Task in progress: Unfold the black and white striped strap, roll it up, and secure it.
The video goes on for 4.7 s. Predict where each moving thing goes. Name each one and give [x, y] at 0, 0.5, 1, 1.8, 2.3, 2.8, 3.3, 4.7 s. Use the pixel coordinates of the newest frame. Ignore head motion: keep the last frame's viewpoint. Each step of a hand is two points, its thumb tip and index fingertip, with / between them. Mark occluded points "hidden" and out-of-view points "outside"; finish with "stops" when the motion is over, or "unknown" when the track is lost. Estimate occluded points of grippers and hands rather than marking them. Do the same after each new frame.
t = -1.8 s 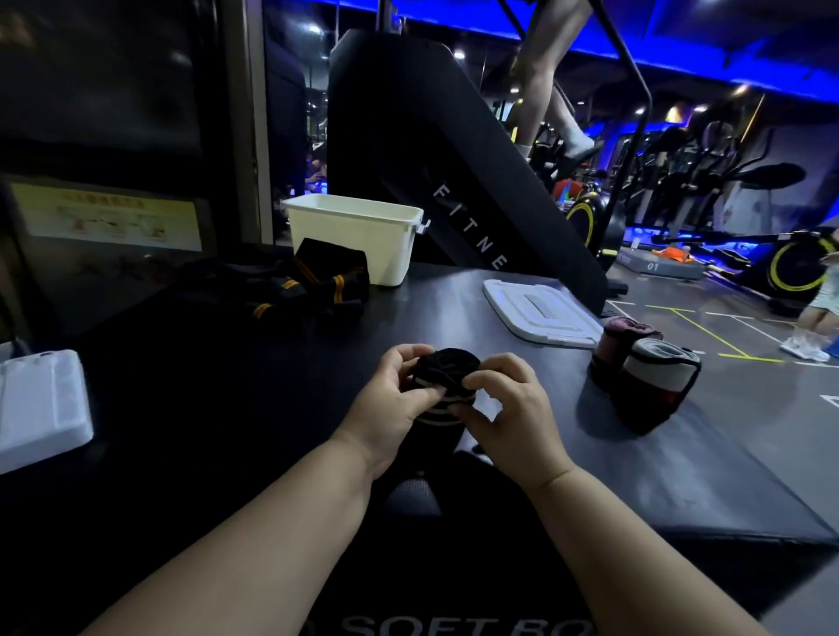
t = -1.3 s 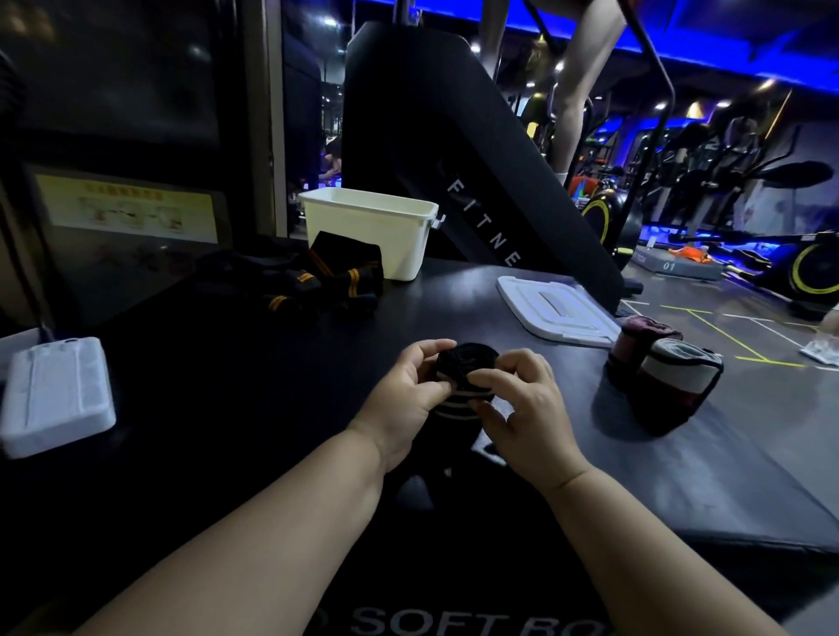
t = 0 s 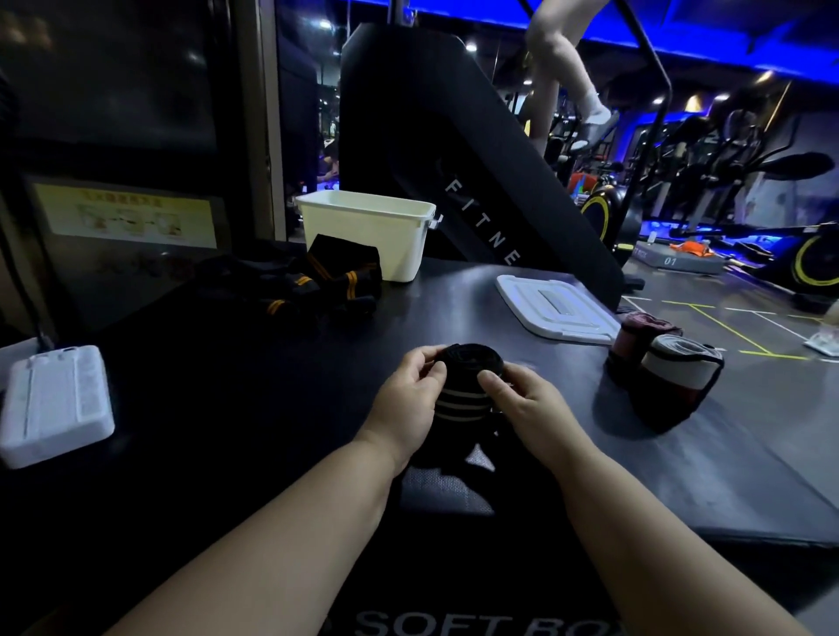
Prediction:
black strap with white stripes: [467, 383] [458, 370] [471, 371] [473, 385] [480, 391] [480, 397] [482, 399] [476, 386]
left hand: [442, 361]/[457, 349] [432, 337]/[453, 344] [444, 346]/[447, 351] [439, 362]/[438, 356] [457, 360]/[458, 373] [433, 356]/[431, 350] [445, 353]/[439, 377] [457, 367]/[447, 385]
right hand: [477, 373]/[470, 382] [476, 381]/[479, 368] [472, 396]/[514, 354] [463, 410]/[476, 360] [495, 418]/[473, 365] [490, 424]/[480, 372] [481, 418]/[480, 380] [489, 402]/[485, 356]

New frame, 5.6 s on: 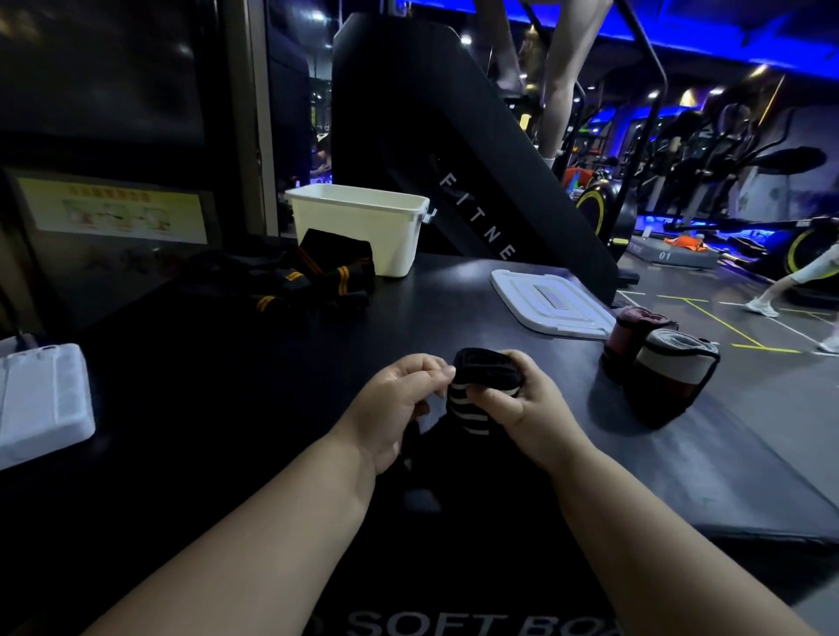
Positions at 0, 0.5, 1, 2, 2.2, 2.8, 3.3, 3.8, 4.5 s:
black strap with white stripes: [482, 388] [477, 382] [476, 391] [479, 385] [481, 381] [476, 382] [474, 381] [496, 388] [690, 403]
left hand: [452, 372]/[440, 395] [448, 360]/[455, 385] [459, 374]/[460, 378] [462, 364]/[452, 386] [459, 360]/[449, 395] [448, 381]/[454, 348] [468, 389]/[471, 345] [484, 417]/[487, 352] [687, 432]/[677, 383]
right hand: [463, 393]/[478, 369] [460, 400]/[470, 359] [476, 409]/[461, 367] [476, 406]/[477, 355] [470, 401]/[480, 358] [469, 404]/[471, 361] [475, 401]/[473, 371] [508, 425]/[506, 380] [706, 432]/[721, 385]

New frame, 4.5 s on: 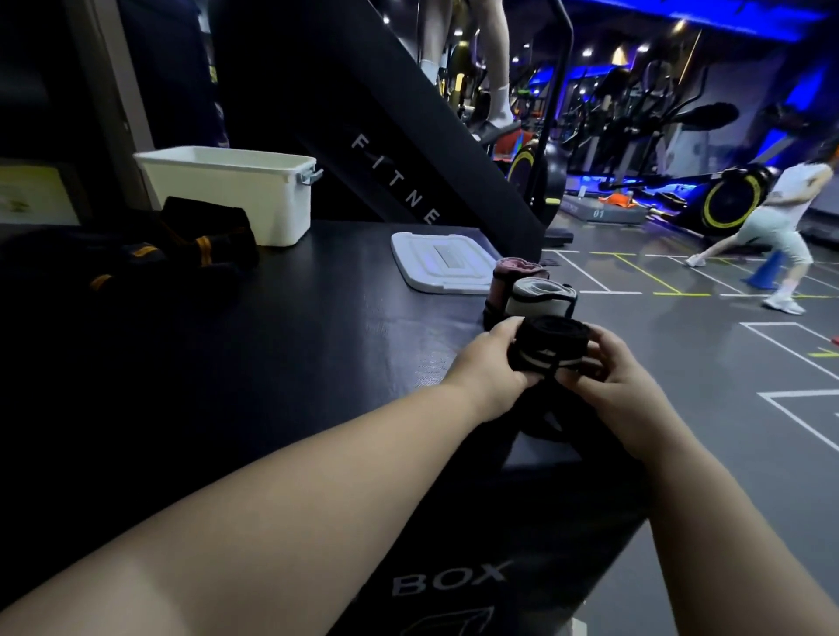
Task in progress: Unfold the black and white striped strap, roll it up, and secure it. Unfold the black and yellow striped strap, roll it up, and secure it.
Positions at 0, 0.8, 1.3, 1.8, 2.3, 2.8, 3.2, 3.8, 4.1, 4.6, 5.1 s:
black strap with yellow stripes: [207, 237] [207, 237] [207, 237] [207, 237] [187, 260] [219, 327] [239, 356] [208, 416] [213, 413] [221, 413] [226, 413]
left hand: [538, 378]/[533, 330] [504, 354]/[483, 329] [276, 313]/[265, 307] [167, 267]/[158, 262] [175, 266]/[186, 252] [271, 339]/[285, 313] [315, 376]/[330, 340] [301, 410]/[293, 370] [343, 389]/[360, 349] [357, 404]/[361, 361] [358, 407]/[363, 363]
right hand: [557, 375]/[566, 328] [569, 349]/[578, 332] [302, 311]/[296, 312] [208, 274]/[226, 256] [221, 298]/[221, 292] [314, 374]/[303, 359] [372, 416]/[360, 381] [375, 407]/[380, 400] [376, 400]/[396, 406] [388, 385]/[402, 395] [426, 380]/[440, 396]

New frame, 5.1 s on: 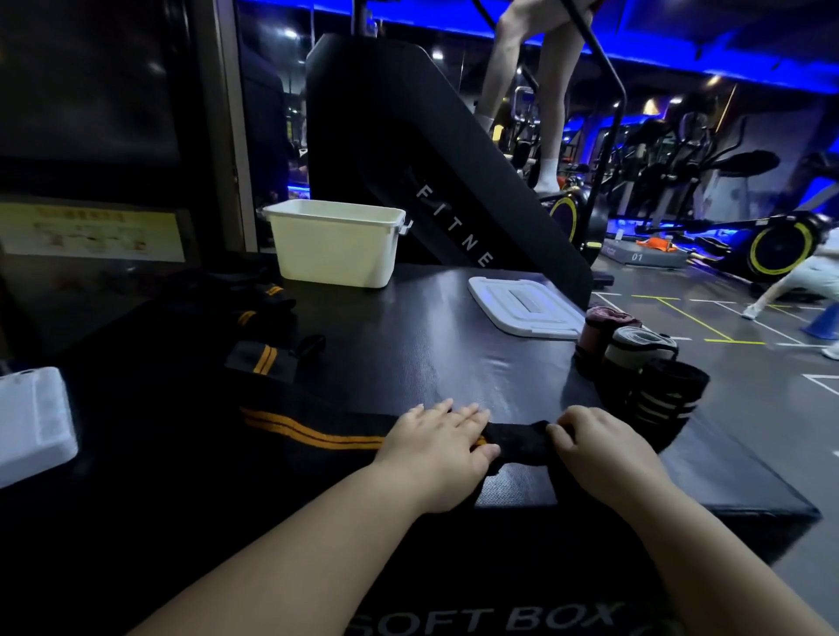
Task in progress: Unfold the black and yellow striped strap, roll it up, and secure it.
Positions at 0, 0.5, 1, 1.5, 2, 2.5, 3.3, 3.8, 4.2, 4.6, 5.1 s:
black strap with yellow stripes: [357, 438] [354, 437] [366, 445] [356, 442] [378, 448] [387, 441] [378, 441] [375, 441] [376, 443] [379, 447] [389, 447]
left hand: [495, 439]/[488, 400] [492, 441]/[481, 401] [431, 437]/[432, 399] [414, 429]/[413, 394] [357, 428]/[361, 400] [341, 424]/[334, 398] [325, 428]/[292, 412] [301, 436]/[262, 419] [267, 445]/[250, 440] [271, 416]/[251, 412] [267, 423]/[243, 412]
right hand: [549, 418]/[559, 434] [535, 424]/[533, 415] [551, 431]/[544, 418] [427, 415]/[439, 412] [442, 422]/[461, 422] [397, 435]/[396, 410] [345, 442]/[359, 414] [320, 424]/[359, 421] [310, 435]/[327, 401] [339, 439]/[358, 408] [340, 454]/[295, 431]

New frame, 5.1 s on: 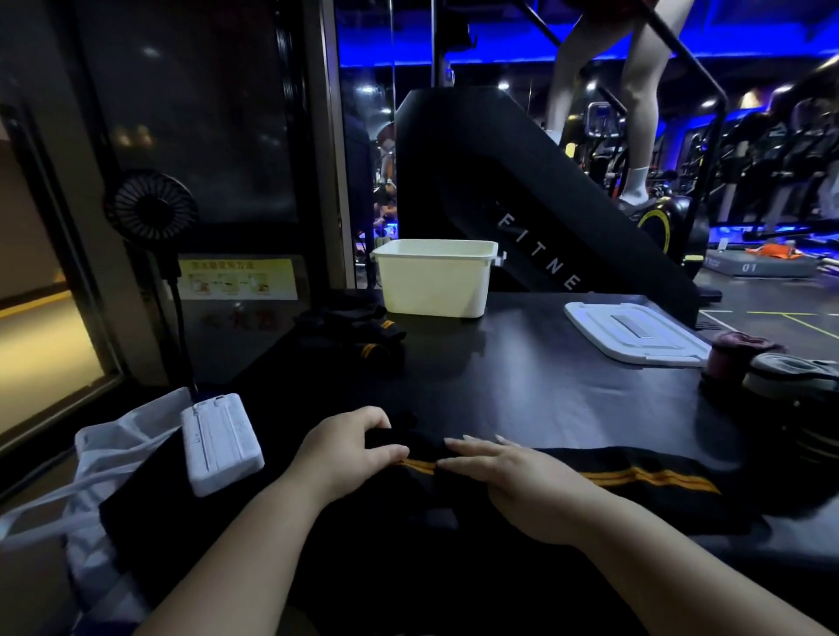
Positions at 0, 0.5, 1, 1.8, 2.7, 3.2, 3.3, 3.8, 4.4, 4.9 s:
black strap with yellow stripes: [518, 475] [521, 479] [518, 476] [509, 475] [524, 474] [519, 469] [518, 470] [498, 490] stops
black strap with yellow stripes: [374, 337] [374, 337] [374, 337] [374, 337] [374, 337] [374, 337] [374, 337] [374, 337] [376, 336] [391, 339]
left hand: [408, 446]/[387, 436] [380, 438]/[372, 410] [384, 416]/[360, 397] [362, 433]/[334, 419] [430, 453]/[417, 421] [433, 457]/[413, 422] [433, 457]/[412, 424] [403, 367]/[389, 375] [374, 340]/[355, 333] [383, 333]/[356, 331]
right hand: [475, 479]/[432, 455] [467, 488]/[433, 444] [458, 490]/[435, 446] [424, 479]/[418, 436] [490, 477]/[484, 432] [565, 479]/[560, 437] [562, 481]/[559, 440] [468, 392]/[468, 389] [393, 317]/[406, 317] [405, 337]/[410, 345]

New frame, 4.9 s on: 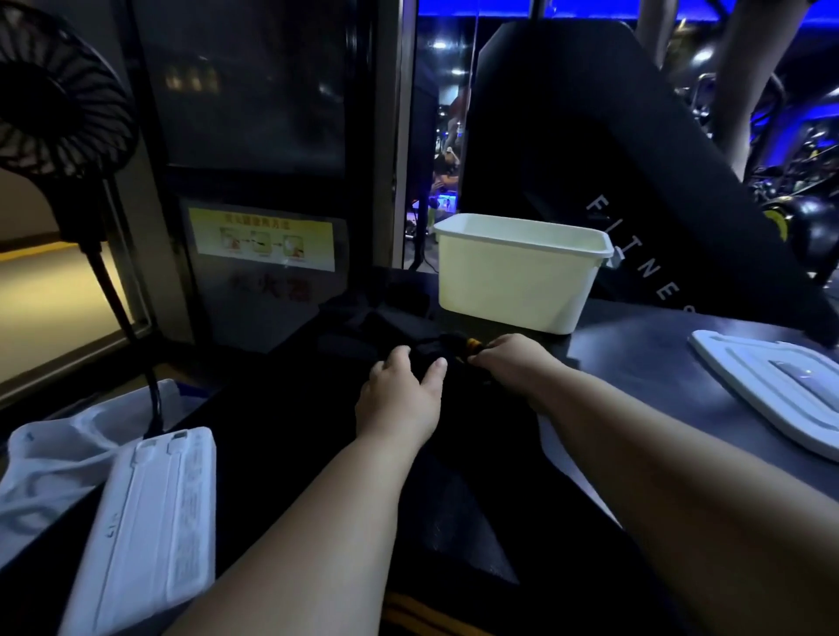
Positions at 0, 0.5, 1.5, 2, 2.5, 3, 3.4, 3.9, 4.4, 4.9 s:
black strap with yellow stripes: [450, 361] [605, 477] [702, 499] [691, 501] [684, 498] [724, 527] [722, 530] [729, 529] [720, 511] [729, 517]
left hand: [439, 355]/[400, 341] [572, 481]/[586, 425] [625, 479]/[579, 458] [593, 452]/[581, 470] [566, 434]/[566, 462] [658, 501]/[676, 453] [638, 469]/[656, 467] [634, 441]/[663, 452] [658, 458]/[686, 468] [706, 490]/[700, 490]
right hand: [468, 360]/[474, 369] [643, 498]/[624, 410] [783, 511]/[754, 445] [757, 493]/[785, 484] [772, 482]/[813, 465] [784, 518]/[800, 449] [798, 461]/[838, 449] [735, 500]/[733, 502] [703, 506]/[708, 441] [699, 504]/[758, 488]

